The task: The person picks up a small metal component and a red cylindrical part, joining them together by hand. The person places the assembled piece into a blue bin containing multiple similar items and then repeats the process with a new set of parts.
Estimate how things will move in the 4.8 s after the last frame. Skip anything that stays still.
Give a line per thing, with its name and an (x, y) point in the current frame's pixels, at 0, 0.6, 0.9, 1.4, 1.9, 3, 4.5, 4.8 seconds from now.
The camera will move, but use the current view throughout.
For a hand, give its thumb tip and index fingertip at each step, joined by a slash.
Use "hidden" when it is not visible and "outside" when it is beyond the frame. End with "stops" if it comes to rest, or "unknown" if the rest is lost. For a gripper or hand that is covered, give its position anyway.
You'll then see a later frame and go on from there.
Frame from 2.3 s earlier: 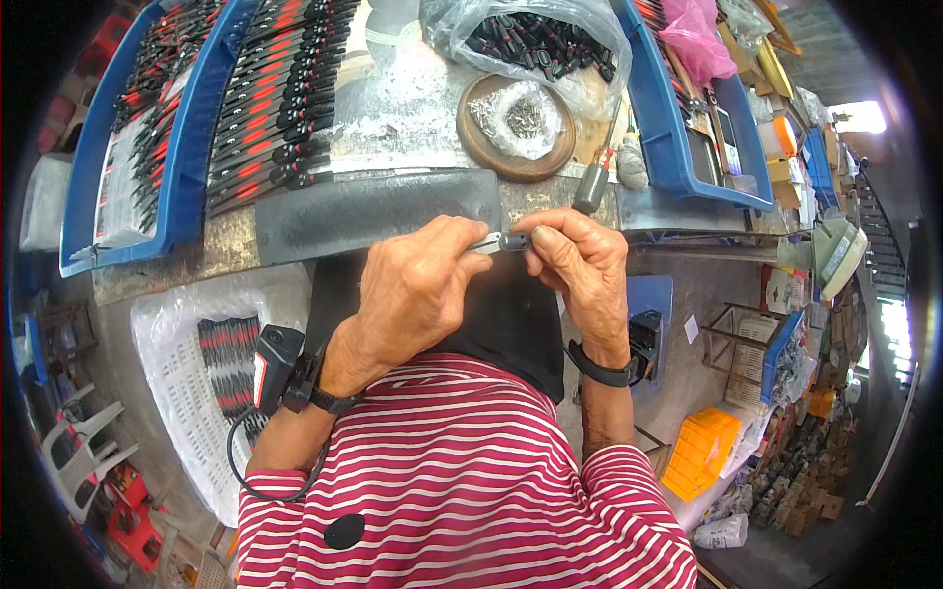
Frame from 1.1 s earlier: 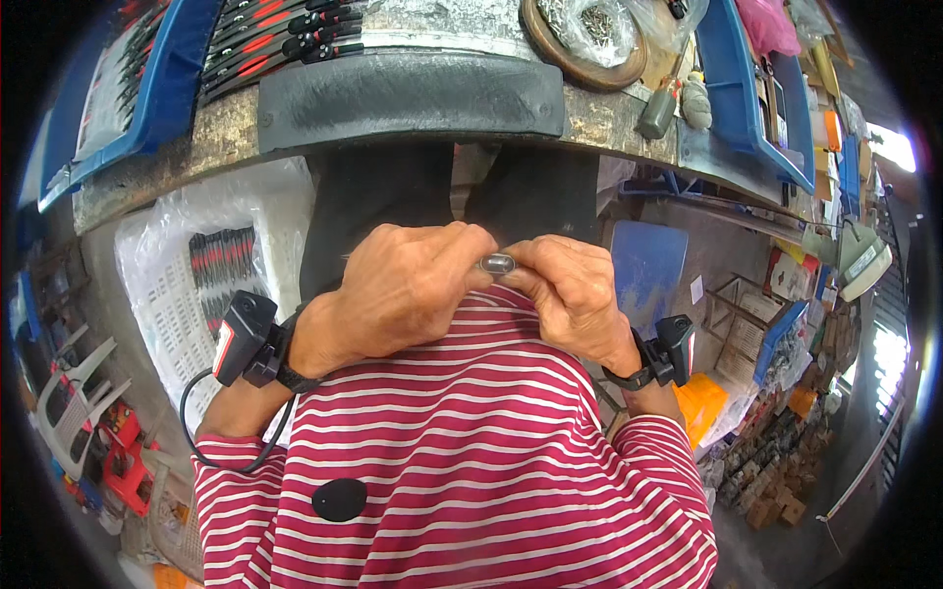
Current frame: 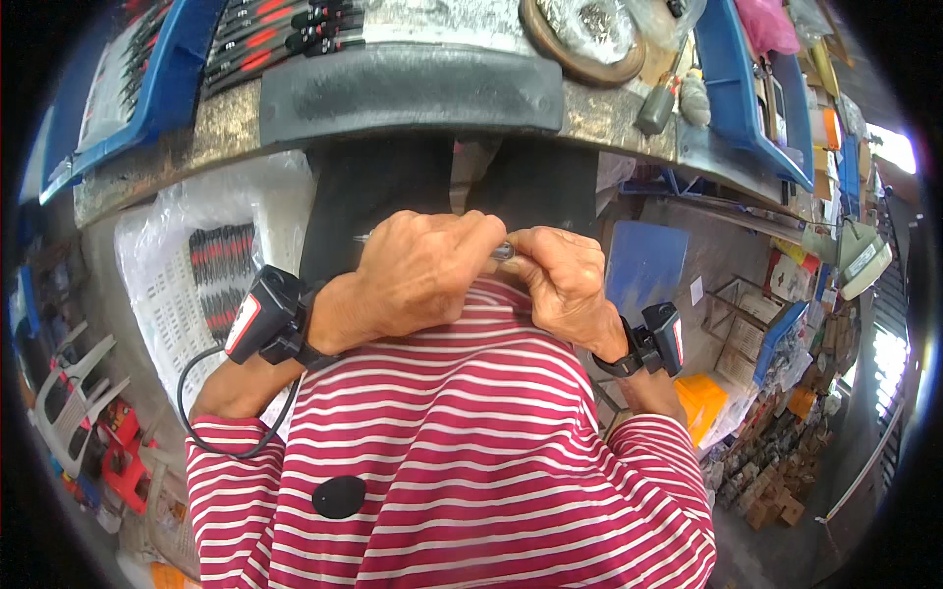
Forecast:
black and red plastic stick: (464, 247) (493, 161) (493, 141) (479, 126) (494, 96) (490, 104) (487, 126) (494, 146)
black cylindrical connector with red mark: (504, 250) (534, 160) (535, 140) (535, 113) (539, 81) (523, 83) (525, 121) (534, 147)
left hand: (482, 262)/(480, 247) (509, 179)/(518, 148) (514, 161)/(514, 130) (523, 135)/(511, 109) (522, 97)/(518, 83) (512, 105)/(501, 86) (515, 132)/(506, 105) (505, 165)/(514, 127)
right hand: (510, 261)/(515, 253) (620, 80)/(620, 77) (595, 35)/(592, 31) (595, 34)/(597, 30) (607, 40)/(608, 34) (551, 85)/(553, 97) (556, 105)/(531, 105) (544, 153)/(537, 125)

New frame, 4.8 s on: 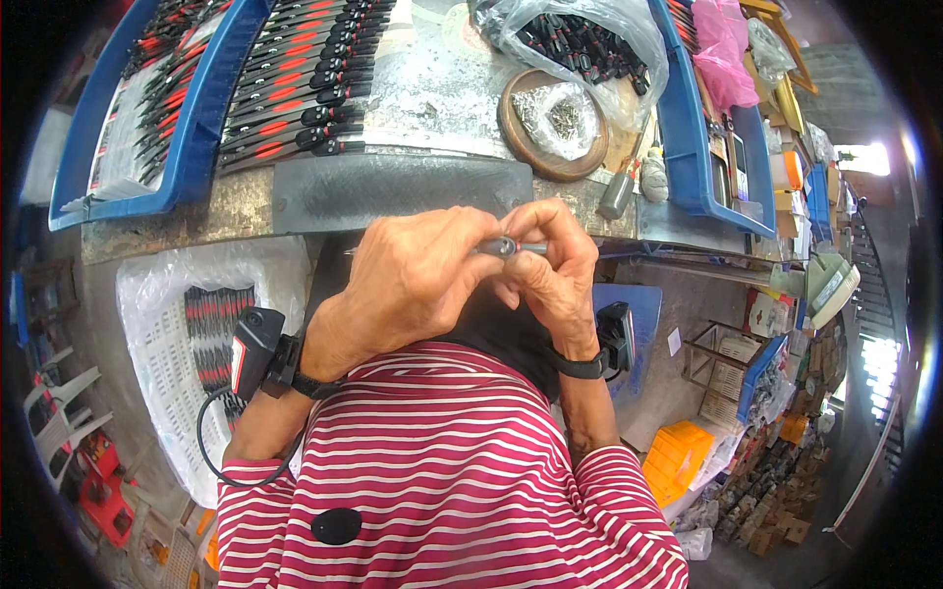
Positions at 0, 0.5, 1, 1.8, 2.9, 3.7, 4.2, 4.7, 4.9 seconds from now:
black and red plastic stick: (474, 247) (457, 274) (453, 271) (457, 255) (450, 269) (467, 241) (469, 239) stops
black cylindrical connector with red mark: (507, 247) (501, 276) (493, 270) (489, 249) (479, 254) (498, 228) stops
left hand: (483, 262)/(491, 232) (492, 296)/(499, 255) (485, 286)/(479, 262) (478, 260)/(470, 244) (476, 261)/(468, 274) (491, 233)/(494, 233) stops
right hand: (515, 254)/(510, 226) (497, 293)/(500, 254) (492, 278)/(495, 253) (497, 255)/(500, 243) (480, 258)/(483, 246) (571, 133)/(572, 128) (574, 126)/(576, 123) (536, 209)/(539, 215) (522, 226)/(525, 225)

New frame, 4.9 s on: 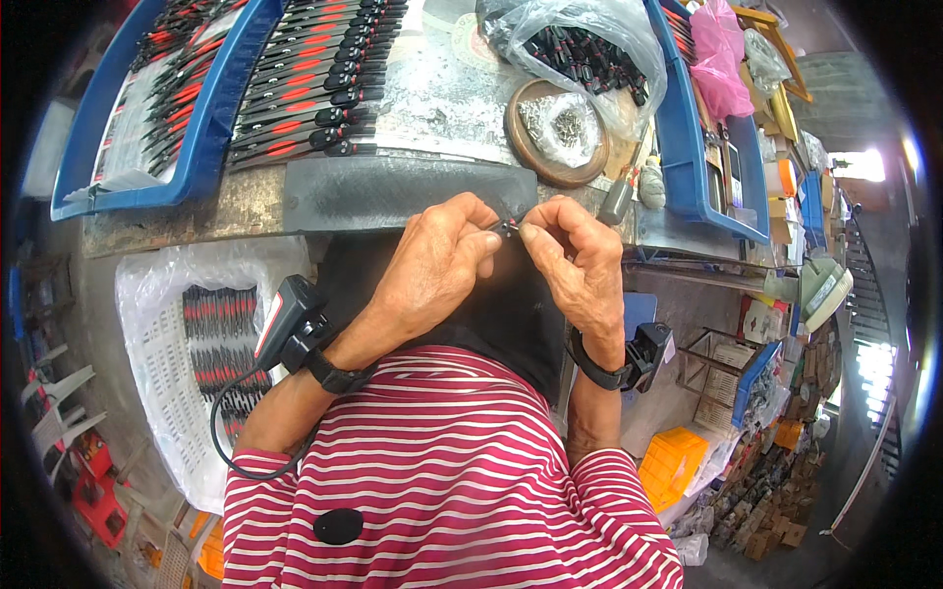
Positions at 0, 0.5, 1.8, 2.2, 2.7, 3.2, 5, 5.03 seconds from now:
black and red plastic stick: (480, 239) (478, 238) (491, 254) (487, 265) (468, 285) (475, 284) (491, 271) (491, 269)
black cylindrical connector with red mark: (507, 227) (500, 227) (518, 242) (515, 249) stops
left hand: (492, 231)/(496, 234) (486, 236)/(487, 231) (514, 250)/(508, 252) (513, 251)/(507, 253) (510, 256)/(500, 261) (510, 256)/(499, 264) (501, 264)/(503, 265) (502, 261)/(503, 261)
right hand: (527, 229)/(530, 229) (516, 235)/(524, 232) (531, 233)/(522, 229) (530, 238)/(518, 234) (531, 244)/(517, 245) (533, 247)/(518, 250) (538, 232)/(520, 239) (536, 231)/(518, 237)

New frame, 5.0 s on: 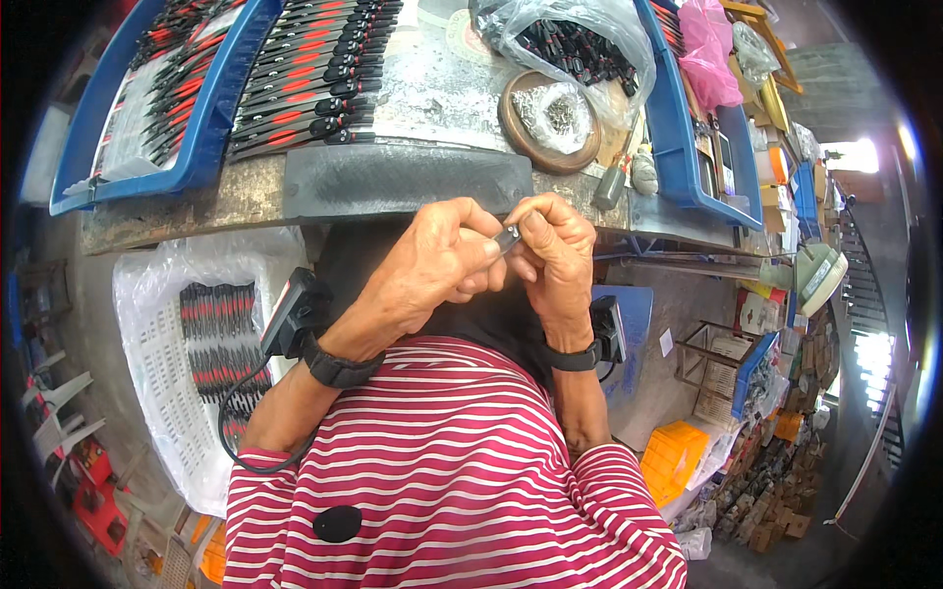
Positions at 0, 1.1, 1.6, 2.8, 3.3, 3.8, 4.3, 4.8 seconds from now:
black and red plastic stick: (489, 252) (459, 213) (408, 139) (338, 1) (332, 9) hidden hidden hidden
black cylindrical connector with red mark: (510, 236) (476, 205) hidden outside outside hidden hidden hidden
left hand: (500, 242)/(500, 244) (451, 214)/(457, 213) (395, 154)/(411, 120) (189, 94)/(193, 75) (203, 100)/(209, 87) (209, 105)/(211, 96) (192, 110)/(207, 90) (174, 105)/(181, 87)
right hand: (533, 213)/(514, 221) (488, 215)/(479, 180) (444, 155)/(422, 132) outside outside outside (653, 143)/(656, 132) (692, 149)/(690, 148)

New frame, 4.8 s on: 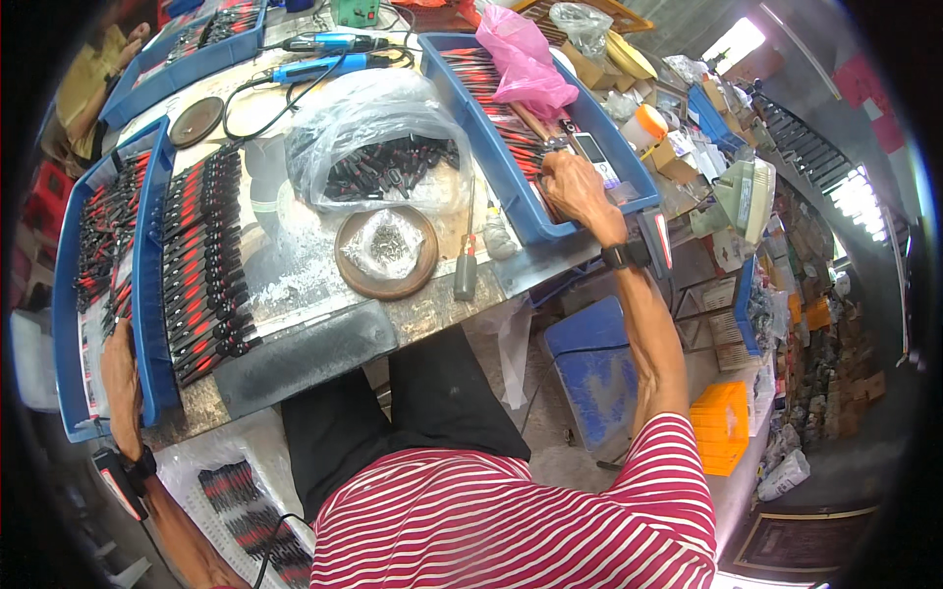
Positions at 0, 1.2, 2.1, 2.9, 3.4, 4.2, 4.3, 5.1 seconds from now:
second black and red plastic stick: hidden (183, 384) (391, 420) (365, 416) (362, 417) (378, 413) (376, 409) (406, 423)
small flat gray scraper: hidden hidden hidden (344, 361) (341, 361) (359, 360) (363, 359) hidden
left hand: (125, 339)/(124, 322) (198, 379)/(179, 358) (342, 403)/(335, 389) (339, 377)/(335, 369) (335, 375)/(331, 368) (357, 378)/(356, 372) (358, 379)/(358, 373) (408, 381)/(408, 379)
right hand: (548, 174)/(549, 172) (542, 164)/(549, 157) (417, 425)/(383, 419) (355, 405)/(347, 353) (351, 400)/(341, 350) (374, 383)/(358, 352) (378, 377)/(361, 352) (397, 379)/(393, 384)

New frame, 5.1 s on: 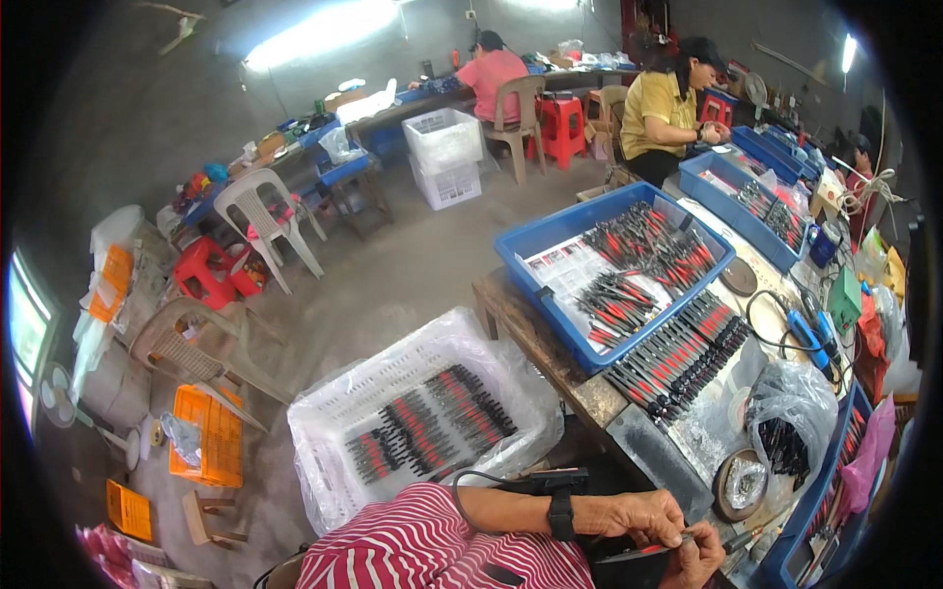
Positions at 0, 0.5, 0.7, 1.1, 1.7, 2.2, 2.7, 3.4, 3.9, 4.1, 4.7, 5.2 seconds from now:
second black and red plastic stick: (645, 552) (662, 550) (669, 558) (684, 555) (680, 562) (667, 537) (674, 488) (669, 491) (670, 491) (670, 488) (667, 493) (681, 490)
small flat gray scraper: hidden hidden hidden hidden (689, 565) (677, 539) hidden hidden hidden hidden hidden hidden
left hand: (677, 541)/(671, 541) (662, 554)/(666, 551) (657, 563)/(663, 559) (675, 568)/(682, 555) (674, 563)/(679, 558) (661, 542)/(669, 533) (672, 492)/(681, 486) (668, 496)/(677, 486) (669, 493)/(675, 486) (668, 494)/(676, 485) (664, 494)/(669, 489) (679, 491)/(687, 485)
right hand: (689, 533)/(682, 532) (703, 542)/(699, 538) (707, 550)/(703, 544) (694, 557)/(692, 552) (688, 561)/(685, 563) (674, 541)/(679, 537) (751, 517)/(758, 511) (761, 492)/(767, 484) (788, 464)/(792, 456) (787, 449)/(790, 438) (775, 458)/(777, 452) (761, 495)/(769, 487)

